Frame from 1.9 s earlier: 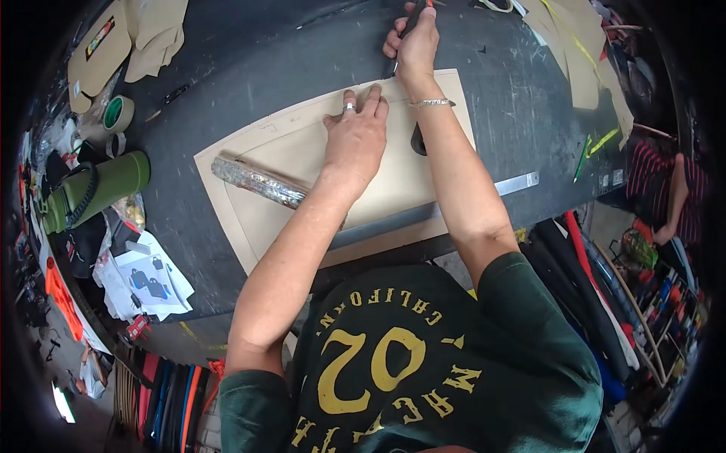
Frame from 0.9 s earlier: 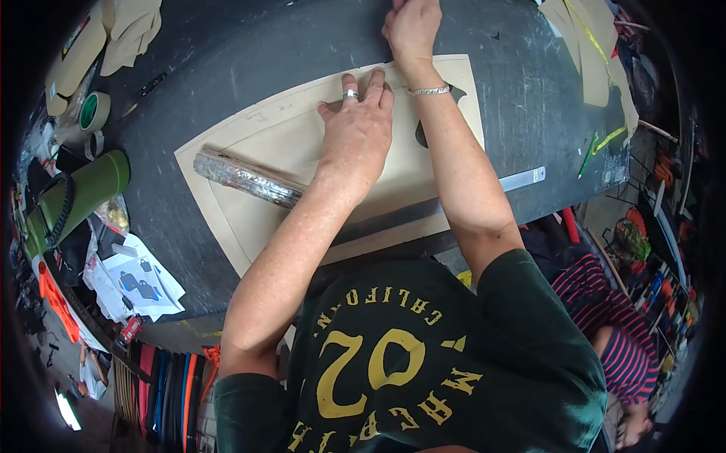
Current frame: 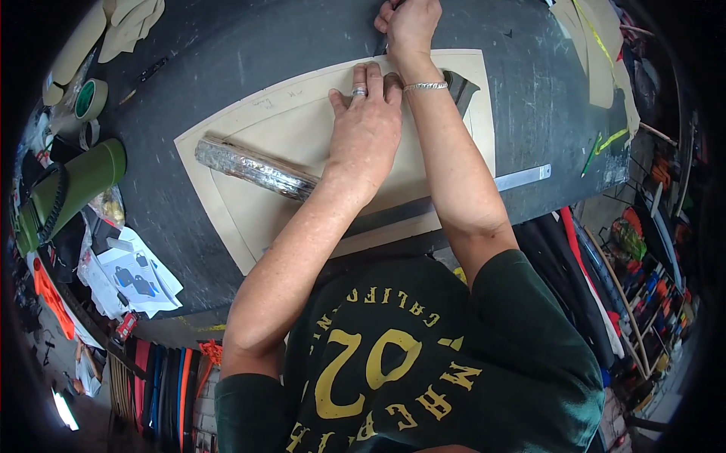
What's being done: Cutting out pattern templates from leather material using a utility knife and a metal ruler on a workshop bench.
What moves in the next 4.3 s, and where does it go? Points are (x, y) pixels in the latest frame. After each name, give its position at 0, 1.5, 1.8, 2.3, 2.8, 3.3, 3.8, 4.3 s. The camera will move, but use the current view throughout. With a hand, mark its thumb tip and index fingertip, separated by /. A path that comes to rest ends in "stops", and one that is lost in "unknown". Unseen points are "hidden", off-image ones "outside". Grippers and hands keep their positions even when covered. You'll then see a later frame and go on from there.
red and black utility knife: (390, 14) (362, 38) (365, 40) (378, 35) (391, 30) (394, 34) (449, 16) (519, 6)
left hand: (385, 120)/(390, 78) (392, 118)/(393, 75) (397, 116)/(395, 75) (390, 119)/(390, 76) (387, 110)/(402, 70) (391, 115)/(402, 73) (394, 111)/(406, 71) (332, 130)/(315, 88)
right hand: outside outside/(287, 9) outside/(290, 5) outside outside outside outside outside

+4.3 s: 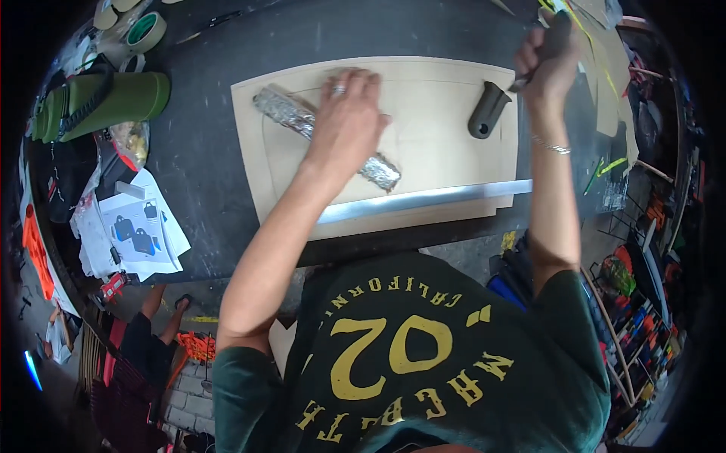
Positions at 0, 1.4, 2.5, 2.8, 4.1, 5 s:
red and black utility knife: (549, 45) hidden (337, 46) hidden hidden (342, 43)
left hand: (388, 113)/(383, 76) (360, 110)/(351, 81) (341, 102)/(335, 77) (343, 105)/(336, 79) (342, 101)/(334, 77) (352, 107)/(351, 79)
right hand: (571, 24)/(539, 29) outside outside outside (271, 1)/(265, 1) outside

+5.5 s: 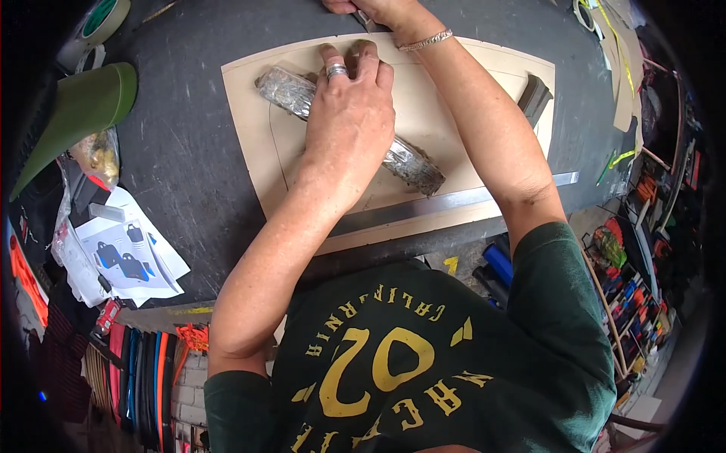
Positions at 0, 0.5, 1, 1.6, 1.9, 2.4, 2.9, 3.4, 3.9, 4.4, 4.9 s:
red and black utility knife: (362, 17) hidden hidden (362, 127) (408, 132) (435, 124) (501, 83) (586, 100) (608, 199) (532, 234) (508, 238)
plastic-wrapped metal bar weight: (395, 152) (395, 152) (395, 152) (350, 140) (396, 157) (418, 167) (432, 169) stops
dark metal weight with a hole: (534, 101) (534, 101) (534, 101) (534, 101) (534, 101) (534, 101) (517, 116) (597, 116) (611, 156) stops
tan cardboard border strip: (465, 49) (465, 49) (465, 49) (465, 49) (465, 49) (465, 49) (451, 66) (545, 75) (631, 123) (600, 100) (599, 153)
left hand: (379, 94)/(373, 67) (389, 96)/(381, 64) (366, 77)/(368, 47) (352, 169)/(326, 141) (348, 167)/(322, 139) (352, 167)/(326, 139) (345, 55)/(343, 12) (393, 52)/(378, 10) (670, 113)/(666, 91) (629, 65)/(622, 53) (641, 107)/(634, 105)

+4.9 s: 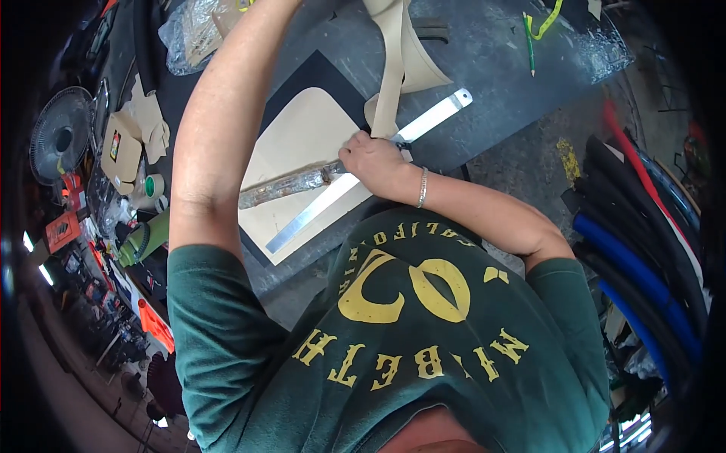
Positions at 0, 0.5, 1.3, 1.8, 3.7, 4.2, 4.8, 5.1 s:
red and black utility knife: (408, 190) (381, 207) (453, 186) (439, 180) (445, 184) (353, 97) (348, 97) (365, 115)
long metal ruler: (344, 183) (386, 207) (382, 152) (384, 155) (377, 150) (389, 158) (377, 154) (386, 161)
left hand: outside outside (357, 131)/(312, 94) (357, 128)/(318, 89) (365, 132)/(322, 89) (384, 148)/(340, 89) (382, 136)/(339, 88) (385, 141)/(343, 88)
right hand: (366, 165)/(357, 155) (413, 205)/(408, 197) (442, 189)/(453, 193) (421, 185)/(427, 192) (424, 189)/(438, 191) (372, 108)/(355, 82) (361, 106)/(352, 87) (383, 131)/(365, 105)

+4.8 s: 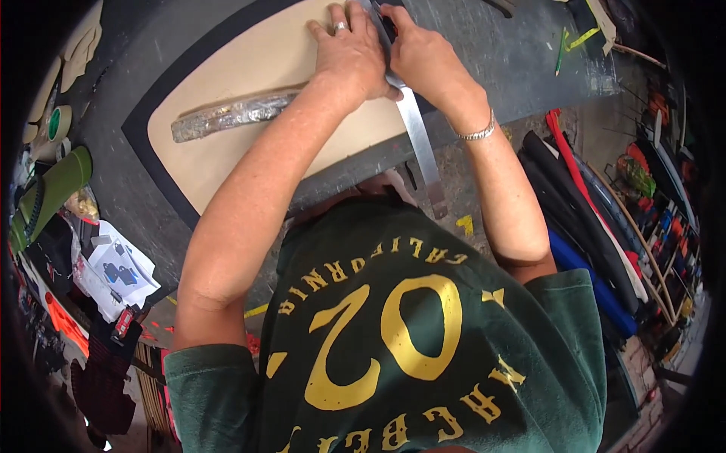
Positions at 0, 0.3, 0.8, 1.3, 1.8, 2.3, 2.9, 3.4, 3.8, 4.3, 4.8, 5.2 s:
red and black utility knife: (386, 23) (399, 50) (434, 133) (451, 154) (443, 173) (268, 216) (244, 194) (248, 197) (243, 200) stops
long metal ruler: (404, 99) (405, 110) (412, 103) (413, 92) (401, 69) (198, 166) (206, 164) (214, 167) (210, 169) (208, 173) (204, 165) (201, 163)
left hand: (398, 81)/(380, 9) (398, 88)/(370, 14) (399, 94)/(367, 15) (405, 87)/(377, 12) (266, 24)/outside (136, 105)/(134, 74) (160, 96)/(153, 65) unknown
right hand: (401, 39)/(394, 15) (415, 75)/(404, 39) (446, 154)/(442, 120) (448, 161)/(462, 148) (431, 161)/(442, 166) (266, 215)/(276, 211) (235, 210)/(253, 195) (237, 214)/(255, 200) stops

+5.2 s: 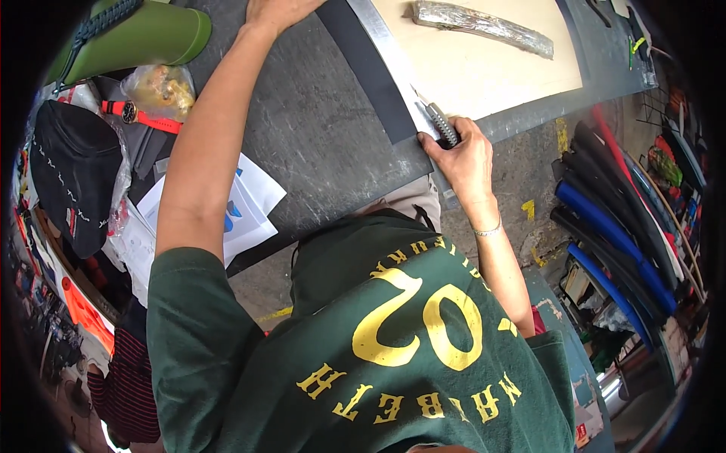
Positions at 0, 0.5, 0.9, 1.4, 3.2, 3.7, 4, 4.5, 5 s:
red and black utility knife: (440, 122) (440, 123) (434, 117) (385, 41) (471, 176) (522, 152) (549, 101) (363, 51) (428, 58)
long metal ruler: (398, 66) (398, 68) (394, 63) (390, 53) (402, 86) (399, 11) (327, 37) (250, 112) (273, 113)
left hand: outside outside outside (365, 8)/outside (355, 7)/outside outside (342, 129)/(284, 101) (261, 149)/(228, 157) (240, 137)/(204, 163)
right hand: (428, 138)/(448, 127) (428, 138)/(448, 128) (427, 134)/(447, 115) (401, 58)/(395, 32) (441, 184)/(470, 158) (520, 163)/(529, 140) (540, 109)/(547, 89) (377, 58)/(352, 36) (447, 56)/(412, 33)

